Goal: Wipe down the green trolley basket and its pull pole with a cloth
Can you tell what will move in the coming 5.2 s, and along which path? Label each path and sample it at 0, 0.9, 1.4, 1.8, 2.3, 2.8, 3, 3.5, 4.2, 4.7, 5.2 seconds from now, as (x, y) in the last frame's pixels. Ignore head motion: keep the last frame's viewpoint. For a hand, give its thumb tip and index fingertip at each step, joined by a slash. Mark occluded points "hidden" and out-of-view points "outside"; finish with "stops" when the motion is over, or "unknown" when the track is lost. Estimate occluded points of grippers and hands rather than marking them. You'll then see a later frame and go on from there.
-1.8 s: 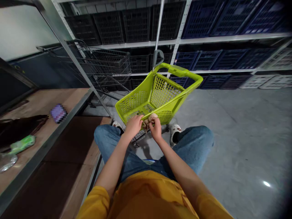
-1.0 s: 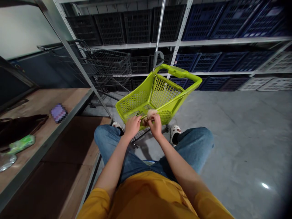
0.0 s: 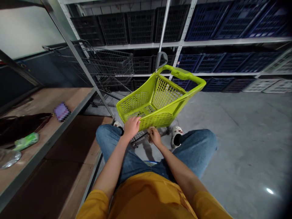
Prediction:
beige cloth: (150, 133) (153, 129) (162, 106) (154, 127) (158, 107) (152, 128) (154, 122) (162, 112) (171, 110) (157, 127) (147, 132)
left hand: (139, 121)/(141, 118) (150, 118)/(150, 112) (149, 117)/(147, 113) (142, 117)/(141, 113) (144, 116)/(143, 110) (144, 115)/(143, 110) (144, 115)/(143, 110) (144, 115)/(143, 111) (145, 115)/(144, 111) stops
right hand: (152, 132)/(151, 132) (156, 131)/(155, 130) (164, 110)/(164, 109) (155, 130)/(154, 131) (160, 111)/(158, 109) (153, 128)/(152, 129) (157, 123)/(154, 121) (165, 116)/(163, 115) (172, 113)/(170, 110) (162, 128)/(161, 127) (150, 133)/(148, 131)

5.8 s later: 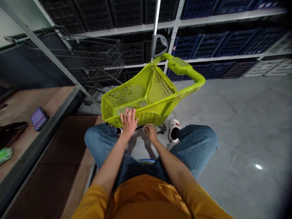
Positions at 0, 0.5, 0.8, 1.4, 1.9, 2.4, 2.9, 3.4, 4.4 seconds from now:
beige cloth: (146, 127) (157, 126) (169, 112) (162, 121) (191, 88) (183, 92) (169, 100) (190, 95) (145, 108)
left hand: (137, 119)/(134, 109) (151, 113)/(151, 103) (152, 110)/(151, 102) (152, 110)/(151, 102) (152, 110)/(151, 102) (152, 110)/(151, 102) (151, 111)/(151, 102) (150, 112)/(152, 102) (123, 115)/(124, 112)
right hand: (149, 130)/(146, 129) (159, 128)/(158, 127) (171, 116)/(169, 113) (163, 123)/(163, 123) (191, 94)/(193, 88) (184, 99)/(183, 95) (168, 107)/(165, 104) (187, 102)/(186, 97) (143, 115)/(140, 112)

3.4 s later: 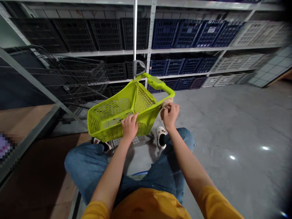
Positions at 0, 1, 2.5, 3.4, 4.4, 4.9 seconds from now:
green shopping trolley with pole: (129, 109) (131, 108) stops
beige cloth: (166, 105) (131, 120) (128, 127) (136, 131) (133, 127) (111, 134)
left hand: (137, 122)/(138, 114) (111, 129)/(111, 126) (112, 128)/(115, 124) (112, 128)/(115, 124) (100, 134)/(102, 131) (98, 133)/(103, 131)
right hand: (165, 111)/(164, 107) (130, 126)/(127, 123) (127, 132)/(124, 131) (139, 134)/(138, 134) (134, 129)/(134, 126) (108, 140)/(104, 139)

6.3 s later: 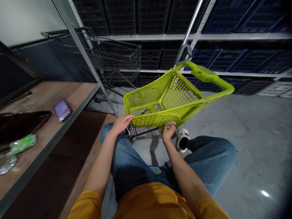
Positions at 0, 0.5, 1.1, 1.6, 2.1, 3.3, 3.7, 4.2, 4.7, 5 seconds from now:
beige cloth: (170, 125) (137, 129) (166, 121) (142, 120) (136, 123) (145, 117) (201, 107) (160, 116) (133, 124) (154, 120)
right hand: (167, 127)/(168, 127) (140, 132)/(137, 131) (163, 124)/(163, 121) (145, 124)/(141, 118) (138, 125)/(133, 122) (144, 119)/(141, 117) (198, 108)/(200, 105) (160, 117)/(160, 114) (134, 124)/(130, 121) (155, 120)/(151, 116)

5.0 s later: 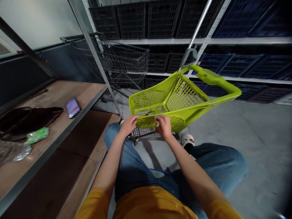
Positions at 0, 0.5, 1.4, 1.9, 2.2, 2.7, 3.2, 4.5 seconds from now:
beige cloth: (158, 122) (168, 121) (171, 125) (152, 130) (179, 128) (155, 125) (179, 116) (224, 105)
left hand: (136, 121)/(139, 118) (137, 120)/(139, 118) (139, 121)/(140, 118) (139, 120)/(139, 118) (139, 120)/(139, 118) (138, 120)/(139, 118) (140, 120)/(139, 117) (178, 112)/(177, 110)
right hand: (159, 122)/(155, 119) (167, 122)/(167, 120) (171, 127)/(170, 125) (154, 132)/(150, 129) (179, 131)/(178, 129) (157, 129)/(153, 125) (183, 119)/(180, 114) (226, 109)/(225, 102)

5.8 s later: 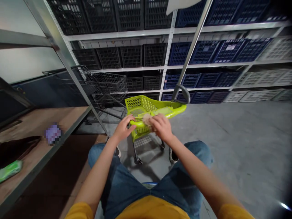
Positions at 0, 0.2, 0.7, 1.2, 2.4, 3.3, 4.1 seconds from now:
beige cloth: (148, 120) (173, 113) (144, 117) (161, 112) (132, 118) (145, 112) (137, 115)
left hand: (135, 125)/(135, 122) (135, 125)/(134, 121) (134, 125)/(134, 121) (133, 124)/(132, 120) (122, 117)/(127, 118) (139, 123)/(136, 119) (130, 122)/(132, 115)
right hand: (152, 124)/(148, 122) (176, 114)/(173, 109) (148, 122)/(140, 118) (160, 119)/(156, 113) (134, 129)/(126, 125) (142, 122)/(136, 116) (136, 125)/(130, 118)

